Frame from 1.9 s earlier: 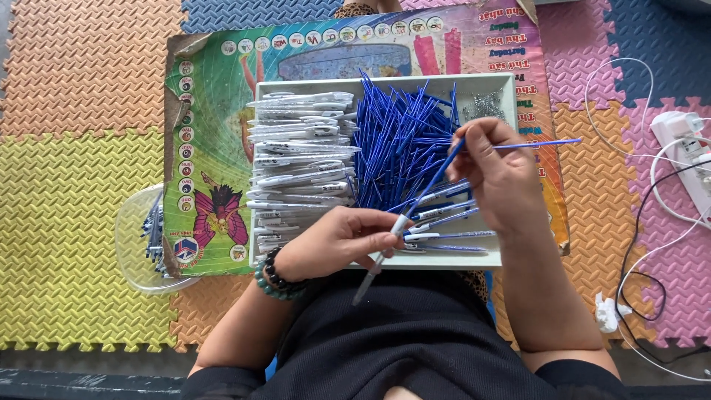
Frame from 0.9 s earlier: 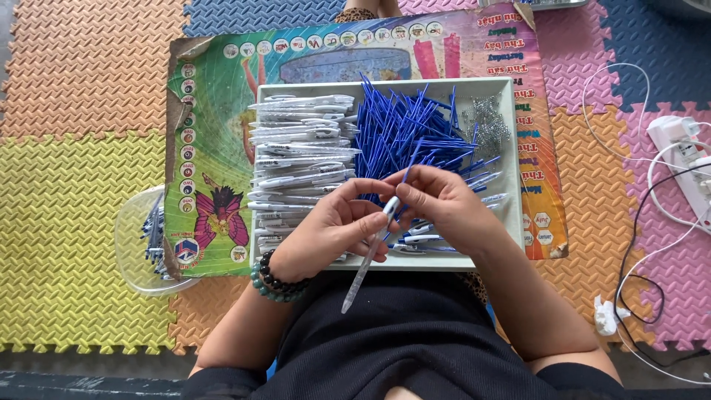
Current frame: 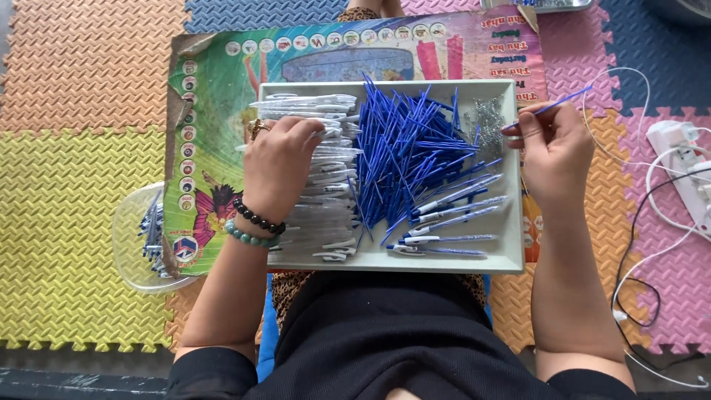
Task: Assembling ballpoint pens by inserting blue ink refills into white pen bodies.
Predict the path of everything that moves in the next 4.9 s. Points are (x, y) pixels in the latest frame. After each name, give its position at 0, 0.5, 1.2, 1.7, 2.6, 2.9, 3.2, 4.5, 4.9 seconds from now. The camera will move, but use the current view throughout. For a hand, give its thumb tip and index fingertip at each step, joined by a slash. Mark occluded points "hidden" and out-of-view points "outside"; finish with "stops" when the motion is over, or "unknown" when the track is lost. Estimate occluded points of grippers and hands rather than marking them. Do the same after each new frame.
white and clear pen body: (455, 190) (455, 190) (439, 205) (432, 203) (393, 210) (392, 205) (394, 205) (393, 232) (370, 249)
blue ink refill: (549, 108) (558, 105) (519, 121) (513, 132) (452, 180) (444, 199) (444, 201) (470, 171) (478, 159)
short blue pen plunger: hidden hidden hidden hidden (378, 158) (379, 158) (380, 159) (415, 185) (431, 192)
left hand: (316, 139)/(319, 128) (400, 195)/(405, 202) (416, 200)/(419, 199) (400, 196)/(412, 186) (379, 175)/(386, 147) (379, 175)/(385, 147) (381, 179)/(386, 148) (403, 205)/(405, 191) (383, 204)/(393, 193)
right hand: (522, 116)/(525, 117) (532, 111)/(531, 109) (504, 126)/(501, 134) (498, 137)/(497, 143) (408, 194)/(415, 186) (396, 201)/(404, 195) (399, 201)/(404, 195) (423, 168)/(423, 178) (427, 163)/(432, 172)

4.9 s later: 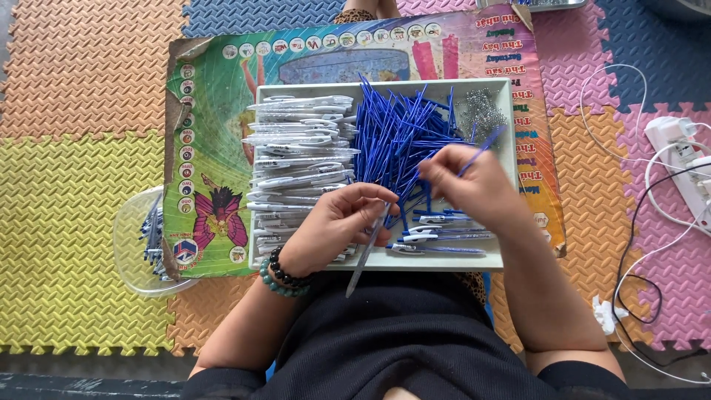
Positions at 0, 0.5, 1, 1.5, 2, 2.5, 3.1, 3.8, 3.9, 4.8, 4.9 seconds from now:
white and clear pen body: (368, 249) (378, 237) (365, 251) (357, 258) (307, 170) (306, 147) hidden hidden hidden hidden hidden
white and clear pen body: (437, 250) (437, 250) (437, 250) (437, 250) (437, 250) (437, 250) (439, 246) (412, 200) (390, 205) (389, 212) (388, 212)
blue ink refill: hidden hidden (389, 215) (402, 202) (487, 150) (544, 114) (557, 115) (481, 167) (449, 182) (439, 205) (436, 209)
left hand: (380, 203)/(390, 193) (378, 195)/(392, 187) (378, 208)/(392, 206) (376, 217)/(388, 216) (317, 171)/(305, 133) (322, 158)/(326, 140) (401, 253)/(396, 242) (391, 197)/(397, 186) (377, 181)/(382, 177) (380, 184)/(376, 177) (380, 183)/(376, 177)
right hand: (424, 162)/(429, 171) (412, 175)/(392, 172) (410, 183)/(389, 177) (419, 185)/(399, 188) (485, 149)/(476, 148) (523, 116)/(528, 115) (537, 112)/(540, 115) (437, 185)/(451, 177) (411, 205)/(422, 193) (390, 207)/(406, 203) (386, 206)/(404, 205)

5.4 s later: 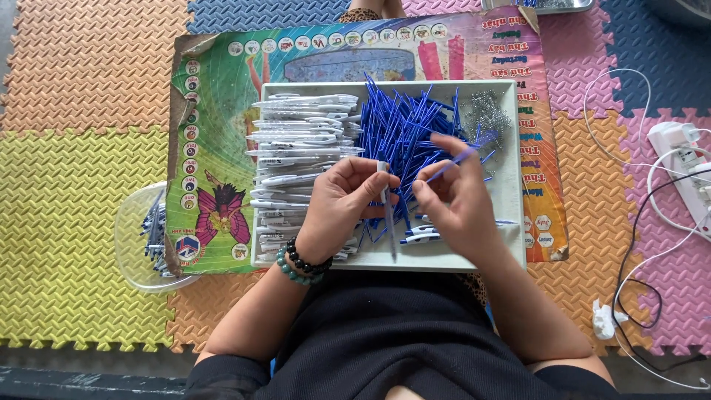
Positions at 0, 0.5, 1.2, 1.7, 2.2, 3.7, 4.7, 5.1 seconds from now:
white and clear pen body: (388, 211) (395, 237) (380, 249) (381, 250) (360, 231) hidden hidden hidden
white and clear pen body: (450, 236) (450, 236) (450, 236) (450, 236) (450, 236) (452, 237) (403, 208) (401, 208)
blue ink refill: hidden hidden (411, 189) (415, 186) (462, 150) (579, 122) (476, 172) (454, 200)
left hand: (382, 174)/(384, 168) (407, 207)/(411, 194) (396, 219)/(404, 191) (397, 209)/(402, 186) (361, 182)/(365, 161) (418, 237)/(413, 233) (385, 179)/(394, 158) (382, 178)/(396, 153)
right hand: (416, 188)/(436, 147) (412, 185)/(413, 186) (497, 130)/(487, 137) (420, 178)/(410, 178) (467, 149)/(460, 147) (562, 118)/(566, 117) (434, 186)/(450, 177) (406, 204)/(418, 199)

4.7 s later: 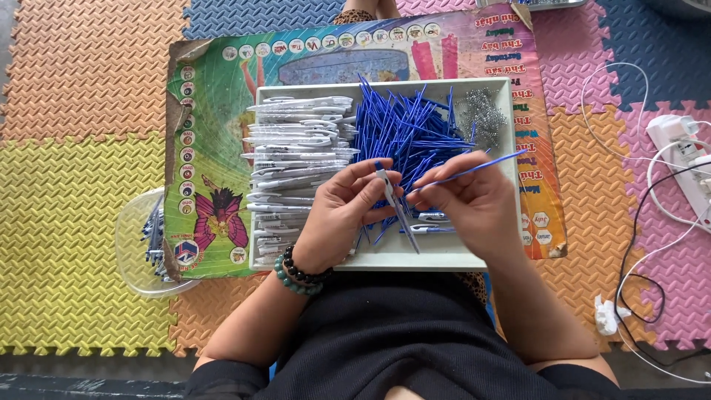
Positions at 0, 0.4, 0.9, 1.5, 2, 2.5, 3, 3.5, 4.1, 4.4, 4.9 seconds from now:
white and clear pen body: (398, 209) (396, 209) (393, 208) (378, 209) (389, 238) (376, 247) (387, 244) (369, 278) (342, 206) (291, 163) (300, 171)
blue ink refill: (469, 171) (448, 200) (441, 209) hidden hidden hidden hidden hidden hidden hidden hidden
blue ink refill: hidden hidden hidden hidden hidden hidden hidden (404, 202) (479, 148) (549, 122) (546, 116)
short blue pen plunger: (378, 166) (379, 164) (377, 163) (371, 155) (409, 155) (448, 156) hidden hidden hidden hidden hidden
left hand: (379, 180)/(388, 159) (376, 179)/(389, 155) (375, 181)/(385, 155) (368, 178)/(372, 152) (394, 209)/(400, 190) (385, 207)/(395, 183) (380, 196)/(391, 191) (381, 219)/(392, 214) (323, 192)/(329, 166) (262, 172)/(259, 167) (275, 173)/(267, 170)
right hand: (428, 187)/(443, 177) (400, 205)/(412, 200) (395, 202)/(404, 200) (408, 189)/(425, 132) (407, 185)/(405, 187) (465, 133)/(455, 137) (406, 181)/(383, 186) (432, 167)/(413, 171) (493, 142)/(482, 142) (547, 119)/(546, 116) (538, 117)/(536, 114)

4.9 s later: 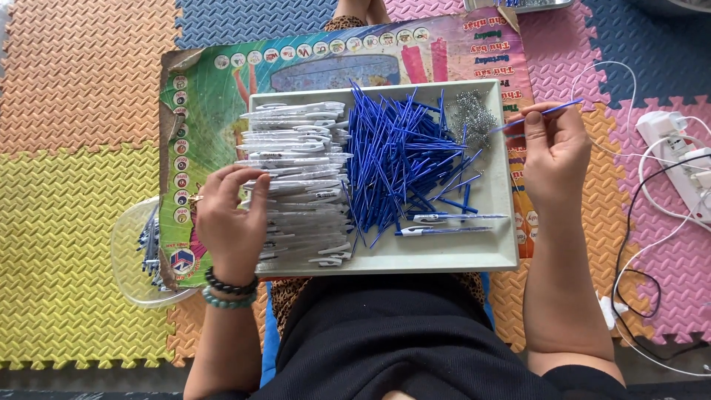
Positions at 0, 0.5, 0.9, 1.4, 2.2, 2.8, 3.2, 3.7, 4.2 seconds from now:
white and clear pen body: (446, 230) (446, 230) (415, 218) (379, 212) (376, 211) (372, 224) (373, 241) (358, 252) (360, 252)
blue ink refill: (535, 116) (505, 139) (487, 151) (434, 192) (426, 212) (438, 169) (439, 168) (491, 135) (450, 151)
short blue pen plunger: hidden hidden hidden (369, 167) (368, 166) (395, 157) (412, 151) (434, 143) hidden
left hand: (270, 178)/(262, 175) (413, 232)/(413, 229) (401, 220)/(396, 201) (364, 181)/(378, 162) (365, 184)/(373, 163) (372, 184)/(378, 167) (387, 203)/(394, 188) (380, 210)/(391, 184) (376, 206)/(385, 179)
right hand: (528, 116)/(526, 114) (509, 136)/(499, 138) (459, 165)/(461, 161) (396, 206)/(404, 197) (381, 206)/(395, 206) (408, 177)/(399, 165) (400, 180)/(397, 180) (463, 115)/(451, 124) (410, 157)/(422, 157)

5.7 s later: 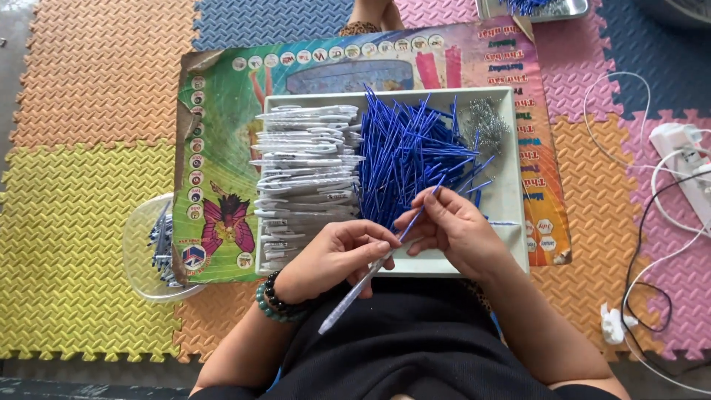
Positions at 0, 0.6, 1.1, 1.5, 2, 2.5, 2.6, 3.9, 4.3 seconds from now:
white and clear pen body: (357, 289) (365, 291) (305, 159) (303, 171) hidden hidden hidden hidden hidden
white and clear pen body: (462, 222) (462, 222) (462, 222) (462, 222) (462, 222) (469, 222) (469, 225) (391, 219) (391, 218)
blue ink refill: (419, 213) (421, 222) (525, 160) (533, 116) (548, 115) (570, 126) (574, 129) (441, 215) (437, 220)
left hand: (383, 246)/(391, 240) (376, 237)/(382, 230) (268, 168)/(255, 153) (270, 171)/(261, 163) (352, 188)/(358, 178) (425, 219)/(427, 222) (421, 221)/(425, 220) (382, 197)/(386, 169) (382, 195)/(384, 169)
right hand: (430, 195)/(415, 203) (431, 206)/(422, 218) (521, 160)/(514, 151) (517, 118)/(524, 118) (528, 110)/(524, 122) (547, 125)/(538, 135) (545, 130)/(542, 134) (398, 219)/(408, 212) (394, 216)/(404, 214)

